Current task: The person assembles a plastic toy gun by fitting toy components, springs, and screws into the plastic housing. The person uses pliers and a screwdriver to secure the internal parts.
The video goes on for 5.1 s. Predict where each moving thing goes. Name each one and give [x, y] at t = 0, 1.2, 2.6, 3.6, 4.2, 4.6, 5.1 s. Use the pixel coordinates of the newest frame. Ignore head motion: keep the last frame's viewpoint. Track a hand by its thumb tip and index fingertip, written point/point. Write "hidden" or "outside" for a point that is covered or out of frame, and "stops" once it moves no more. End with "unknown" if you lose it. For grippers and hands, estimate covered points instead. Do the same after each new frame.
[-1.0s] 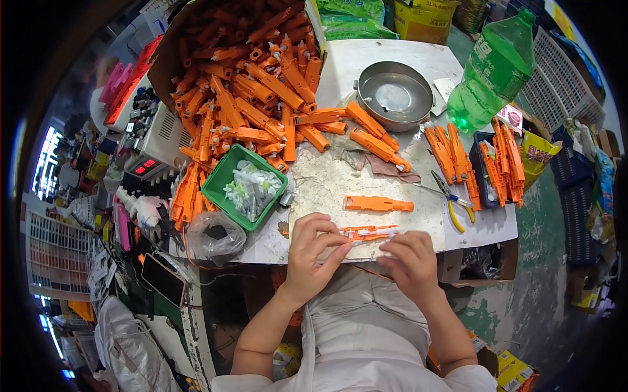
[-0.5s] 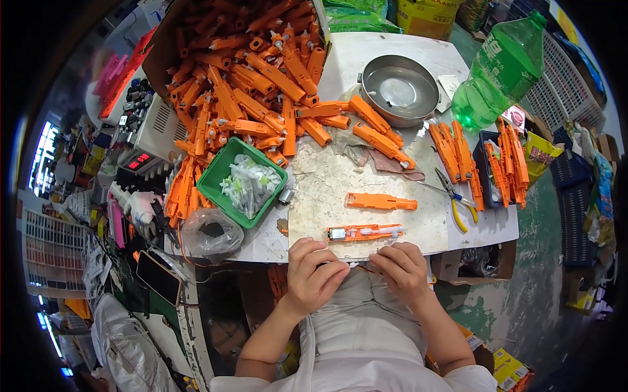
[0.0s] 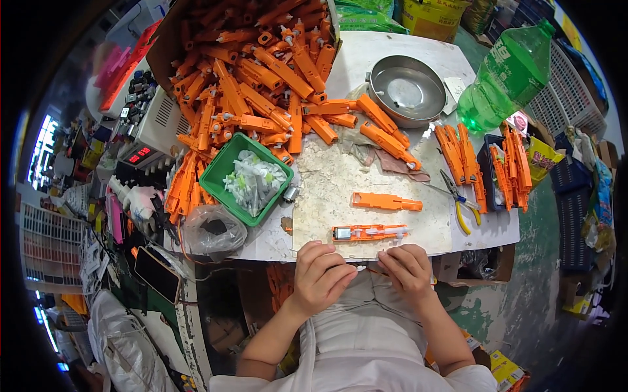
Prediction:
thin red and yellow twisted wire: [374, 272] [368, 269] [391, 276] stops
small white plastic part: [360, 268] [378, 292] hidden hidden hidden hidden hidden
left hand: [352, 273]/[349, 269] [368, 295]/[366, 292] [359, 261]/[357, 257] [357, 242]/[357, 232] [359, 267]/[362, 247] stops
right hand: [381, 265]/[381, 255] [379, 276]/[373, 279] [412, 235]/[411, 233] [409, 215]/[412, 212] [372, 245]/[372, 225] [371, 243]/[367, 227] [372, 242]/[367, 227]

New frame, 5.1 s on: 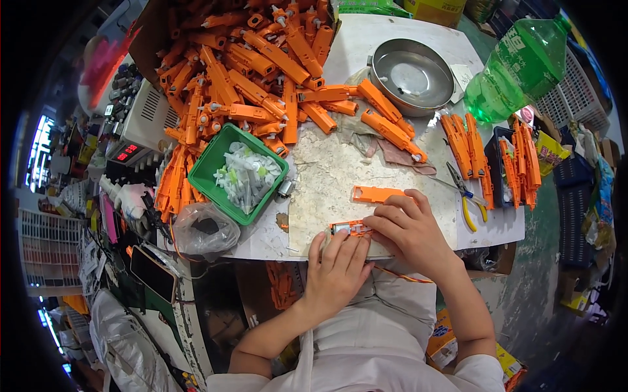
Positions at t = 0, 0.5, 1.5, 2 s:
thin red and yellow twisted wire: [396, 274] [387, 273] [385, 272] [378, 268]
left hand: [364, 265]/[363, 240] [347, 235]/[348, 225] [349, 232]/[348, 224] [349, 239]/[349, 231]
right hand: [374, 238]/[369, 222] [369, 244]/[368, 218] [360, 241]/[365, 220] [360, 248]/[367, 231]

